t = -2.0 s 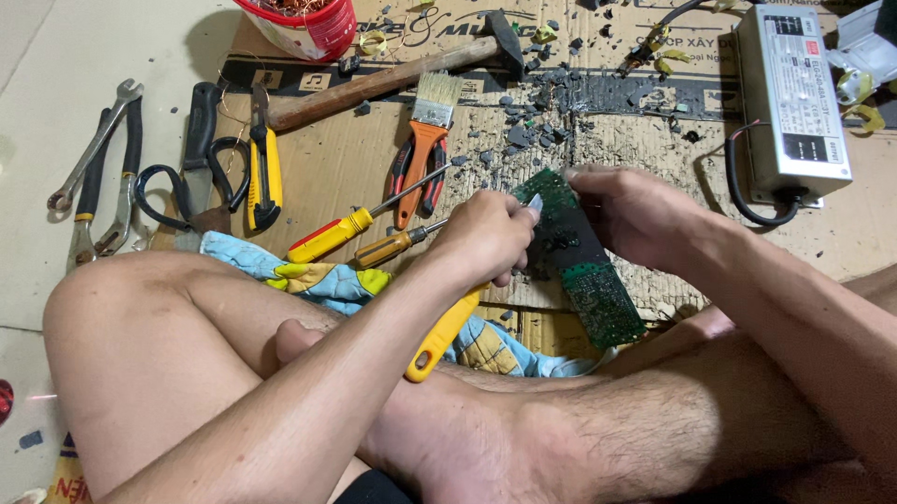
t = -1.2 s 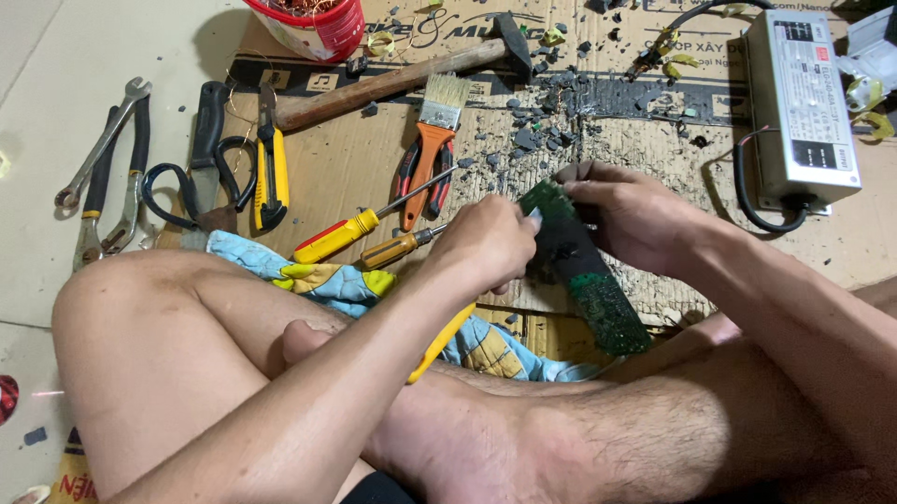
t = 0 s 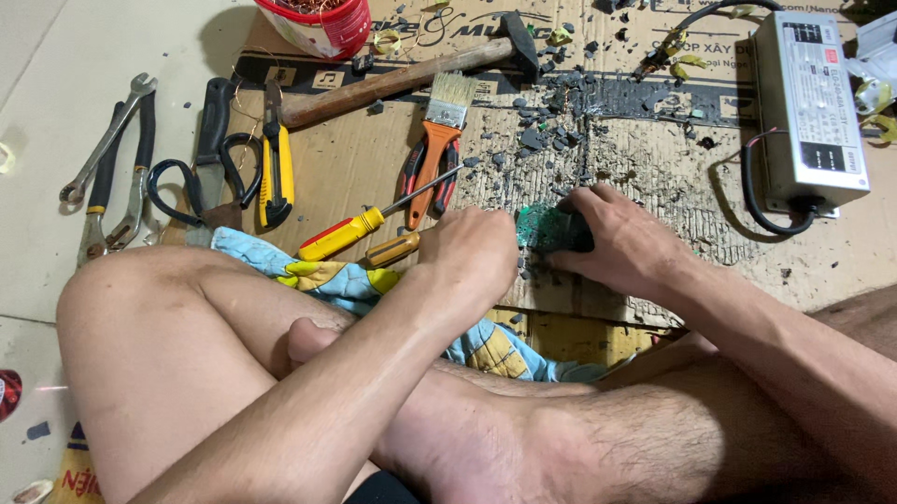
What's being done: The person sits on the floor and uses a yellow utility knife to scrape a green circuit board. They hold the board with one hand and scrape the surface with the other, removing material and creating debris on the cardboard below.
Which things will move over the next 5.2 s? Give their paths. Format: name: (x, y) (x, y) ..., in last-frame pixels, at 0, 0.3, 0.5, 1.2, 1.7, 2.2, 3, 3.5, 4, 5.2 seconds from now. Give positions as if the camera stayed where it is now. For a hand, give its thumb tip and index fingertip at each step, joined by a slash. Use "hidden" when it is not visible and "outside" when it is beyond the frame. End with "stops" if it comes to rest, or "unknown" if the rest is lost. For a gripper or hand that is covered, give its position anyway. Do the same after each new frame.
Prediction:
green circuit board: (561, 230) (564, 233) (586, 231) (581, 235) (580, 233) (582, 234) (578, 231) (578, 231) (582, 233) (581, 219)
yellow-handled knife: hidden hidden hidden (427, 212) (400, 248) (433, 278) (493, 258) (531, 245) (423, 270) (349, 251)
left hand: (491, 266)/(498, 265) (495, 258)/(497, 260) (499, 265)/(503, 266) (494, 229)/(489, 241) (490, 245)/(489, 261) (522, 263)/(514, 268) (514, 250)/(499, 258) (536, 253)/(515, 265) (510, 251)/(498, 261) (465, 204)/(452, 235)
right hand: (553, 264)/(568, 210) (548, 259)/(562, 208) (553, 261)/(559, 204) (573, 266)/(582, 214) (569, 264)/(580, 213) (564, 258)/(579, 212) (564, 261)/(579, 212) (569, 263)/(580, 212) (566, 262)/(581, 212) (572, 251)/(584, 198)

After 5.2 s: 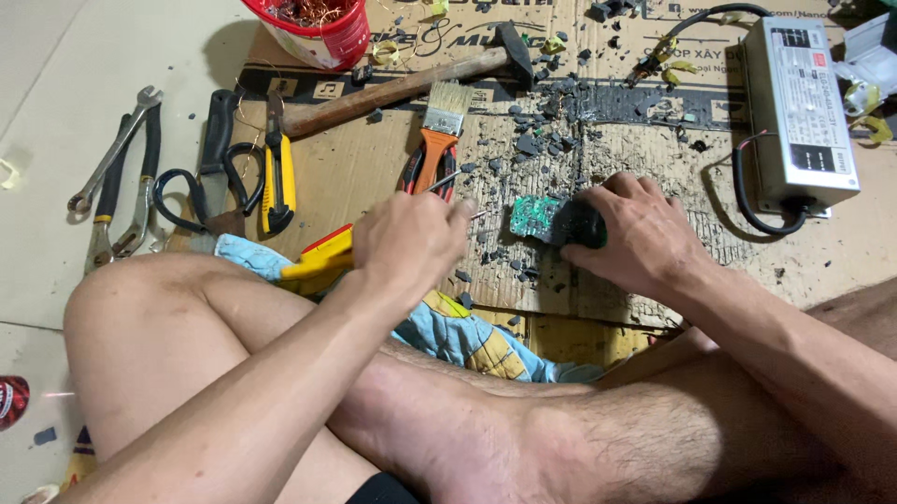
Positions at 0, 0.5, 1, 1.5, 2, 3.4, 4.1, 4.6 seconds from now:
green circuit board: (577, 221) (581, 221) (579, 221) (581, 223) (579, 222) (583, 222) (578, 220) (551, 245)
yellow-handled knife: (350, 253) (396, 279) stops
small amber-handled screwdriver: (474, 217) (444, 234) (511, 234) hidden hidden (520, 228) stops
left hand: (463, 207)/(451, 238) (424, 253)/(432, 240) (491, 273)/(507, 249) (498, 276)/(508, 258) (496, 266)/(512, 242) (507, 234)/(521, 227) (517, 287)/(516, 283) (516, 233)/(523, 235)
right hand: (570, 253)/(581, 201) (552, 242)/(562, 198) (550, 239)/(561, 203) (552, 242)/(559, 204) (553, 242)/(559, 202) (550, 242)/(559, 202) (551, 239)/(558, 203) (559, 208)/(572, 210)

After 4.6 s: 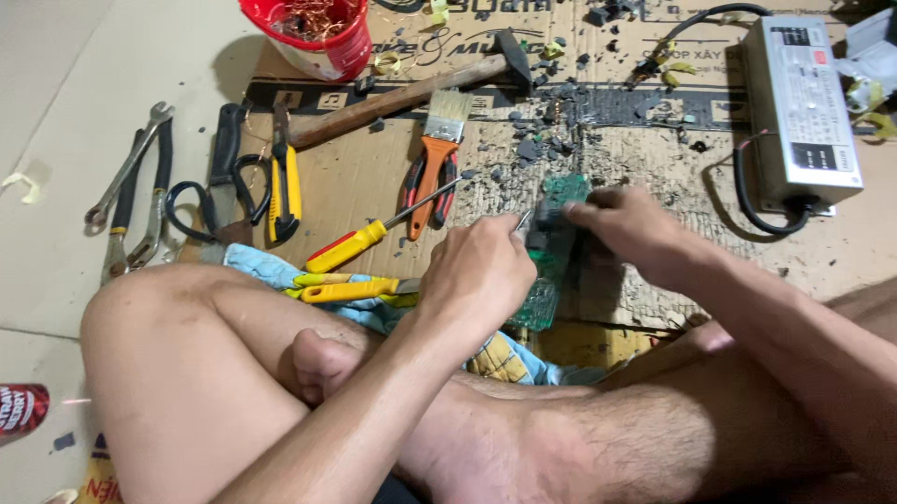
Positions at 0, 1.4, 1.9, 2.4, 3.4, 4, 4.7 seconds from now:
green circuit board: (551, 249) (552, 241) (553, 240) (542, 258) (552, 256) (555, 250) (564, 232)
left hand: (511, 239)/(520, 240) (557, 226)/(548, 231) (549, 225)/(553, 231) (520, 249)/(531, 233) (522, 235)/(528, 233) (530, 233)/(538, 229) (546, 233)/(538, 218)
right hand: (558, 212)/(572, 214) (560, 222)/(555, 231) (542, 225)/(552, 236) (560, 216)/(563, 230) (553, 214)/(559, 234) (553, 211)/(560, 233) (564, 229)/(561, 236)

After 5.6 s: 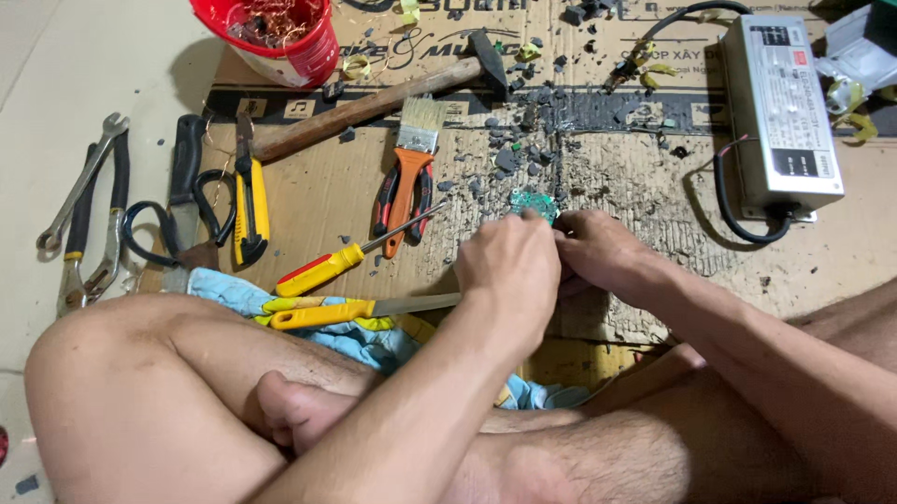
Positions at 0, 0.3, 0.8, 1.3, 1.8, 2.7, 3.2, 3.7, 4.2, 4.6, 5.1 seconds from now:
green circuit board: (544, 241) (541, 239) (542, 241) (538, 268) (552, 244) (538, 266) (545, 251) stops
small amber-handled screwdriver: hidden hidden hidden hidden (498, 211) (465, 271) hidden hidden hidden hidden hidden
left hand: (531, 252)/(523, 231) (533, 252)/(523, 230) (525, 248)/(523, 230) (513, 241)/(514, 220) (485, 238)/(500, 227) (466, 303)/(472, 276) (464, 331)/(481, 302) (465, 324)/(480, 288) (469, 330)/(485, 298) (457, 324)/(473, 290) (464, 309)/(479, 276)
right hand: (542, 241)/(542, 250) (535, 244)/(536, 254) (549, 236)/(547, 243) (536, 226)/(542, 249) (557, 193)/(554, 210) (535, 298)/(538, 236) (526, 282)/(529, 233) stops

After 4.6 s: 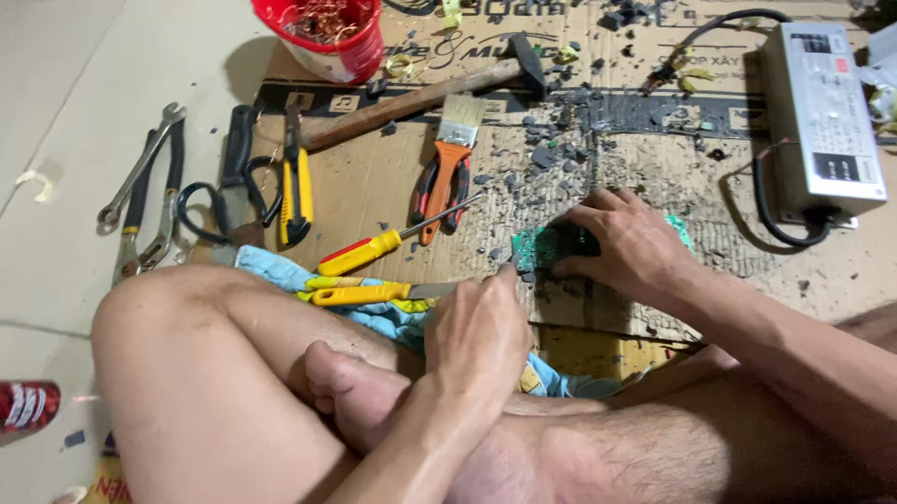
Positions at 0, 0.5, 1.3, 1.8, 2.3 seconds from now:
left hand: (495, 303)/(509, 273) (501, 290)/(515, 261) (533, 291)/(530, 263) (536, 289)/(541, 269) (542, 286)/(544, 262)
right hand: (557, 272)/(566, 228) (557, 269)/(564, 229) (574, 266)/(585, 223) (577, 266)/(588, 225) (573, 269)/(583, 220)

